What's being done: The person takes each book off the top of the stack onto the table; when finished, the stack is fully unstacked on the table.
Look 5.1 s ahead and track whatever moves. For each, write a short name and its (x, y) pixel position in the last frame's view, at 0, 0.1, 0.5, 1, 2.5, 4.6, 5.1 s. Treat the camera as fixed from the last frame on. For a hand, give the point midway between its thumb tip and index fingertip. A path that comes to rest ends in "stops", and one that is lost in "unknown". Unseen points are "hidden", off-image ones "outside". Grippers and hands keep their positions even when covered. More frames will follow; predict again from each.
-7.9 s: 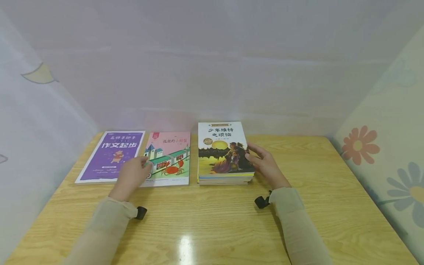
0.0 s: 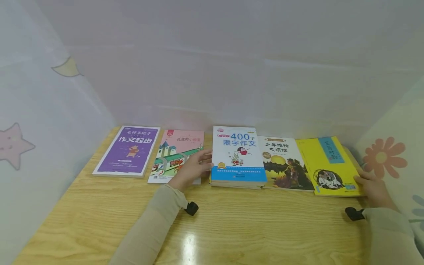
white and blue '400' book: (238, 153) (238, 153) (238, 153) (238, 153) (228, 160) hidden (97, 219)
left hand: (208, 157) (208, 157) (208, 157) (210, 156) (197, 161) unknown

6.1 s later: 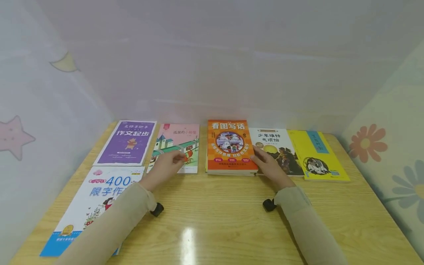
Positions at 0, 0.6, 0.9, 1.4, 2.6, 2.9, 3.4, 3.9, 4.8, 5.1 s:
orange book with round picture: (231, 145) (231, 145) (231, 145) (232, 144) (230, 142) (225, 142) (201, 149) (173, 182) (165, 220) (163, 219)
left hand: (180, 159) (202, 144) (201, 143) (204, 139) (204, 142) (198, 142) (169, 151) (138, 184) (129, 225) (129, 223)

